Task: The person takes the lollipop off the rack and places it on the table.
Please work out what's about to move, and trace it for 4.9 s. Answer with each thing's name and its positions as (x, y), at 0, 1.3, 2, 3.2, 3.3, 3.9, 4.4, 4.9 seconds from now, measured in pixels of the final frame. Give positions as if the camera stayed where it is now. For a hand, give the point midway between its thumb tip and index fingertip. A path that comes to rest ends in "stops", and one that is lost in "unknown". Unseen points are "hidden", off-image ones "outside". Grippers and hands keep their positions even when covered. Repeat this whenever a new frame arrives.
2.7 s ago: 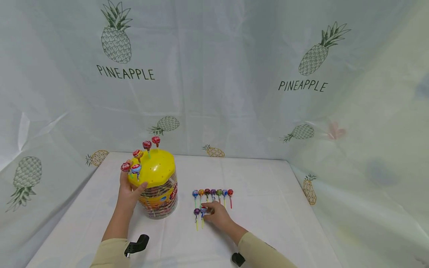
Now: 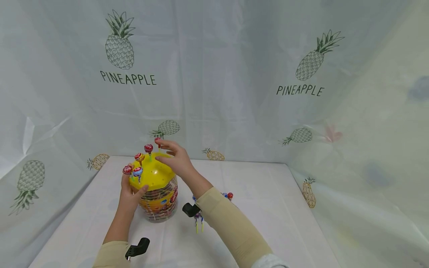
red lollipop: (158, 141) (197, 175) (208, 198) (210, 215) stops
right hand: (153, 149) (196, 178) (207, 201) (208, 219) (208, 219) (207, 219) (208, 220) (210, 208)

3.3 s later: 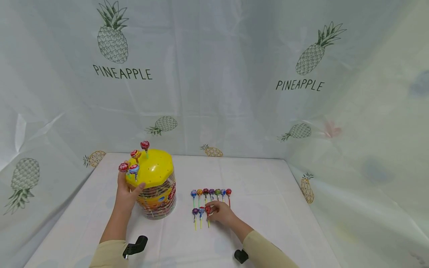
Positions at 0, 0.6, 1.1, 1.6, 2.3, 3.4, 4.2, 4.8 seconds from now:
dark red lollipop: (145, 147) (145, 147) (145, 147) (145, 147) (145, 147) (146, 146) (180, 154) (198, 179)
right hand: (206, 216) (205, 216) (206, 217) (208, 205) (172, 164) (142, 154) (179, 160) (196, 184)

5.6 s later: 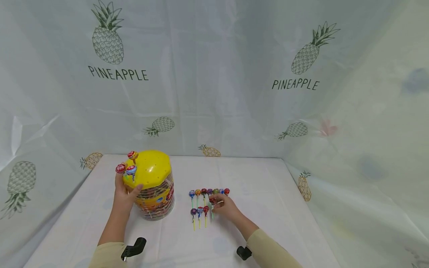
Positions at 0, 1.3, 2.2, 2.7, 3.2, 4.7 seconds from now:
light blue lollipop: (131, 171) (131, 171) (131, 171) (131, 171) (131, 171) (148, 182)
left hand: (130, 174) (130, 174) (130, 175) (136, 177) (140, 180) (143, 175)
right hand: (211, 208) (210, 216) (214, 212) (214, 191) (202, 178) (144, 176)

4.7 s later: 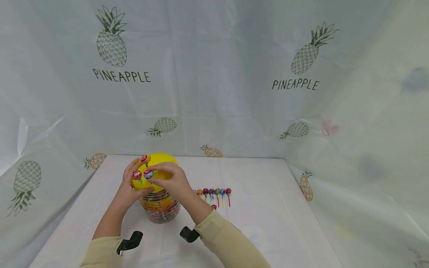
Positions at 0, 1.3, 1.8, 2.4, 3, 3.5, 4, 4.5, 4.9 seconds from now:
light blue lollipop: (149, 176) (200, 189) (219, 199) (219, 208) stops
right hand: (146, 175) (201, 191) (219, 200) (220, 209) (219, 212) (218, 212) (221, 200) (200, 176) (173, 171)

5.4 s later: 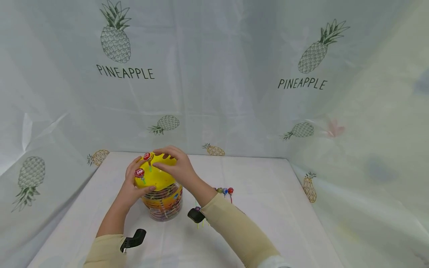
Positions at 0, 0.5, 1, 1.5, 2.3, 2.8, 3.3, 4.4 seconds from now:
pink lollipop: (140, 174) (140, 174) (140, 174) (154, 165) (205, 184) (224, 195) (231, 204) (229, 209)
right hand: (151, 159) (143, 161) (137, 176) (151, 166) (203, 184) (222, 196) (230, 205) (228, 211)

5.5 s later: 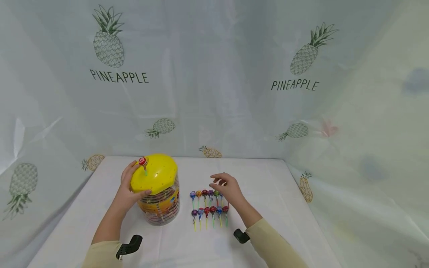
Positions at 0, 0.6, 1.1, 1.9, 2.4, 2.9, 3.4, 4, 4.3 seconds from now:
orange and red lollipop: (143, 162) (143, 162) (143, 162) (143, 163) (145, 162) (163, 160) (190, 172) (217, 189) (227, 194)
right hand: (210, 184) (167, 171) (145, 167) (138, 164) (139, 163) (158, 161) (187, 173) (214, 191) (225, 196)

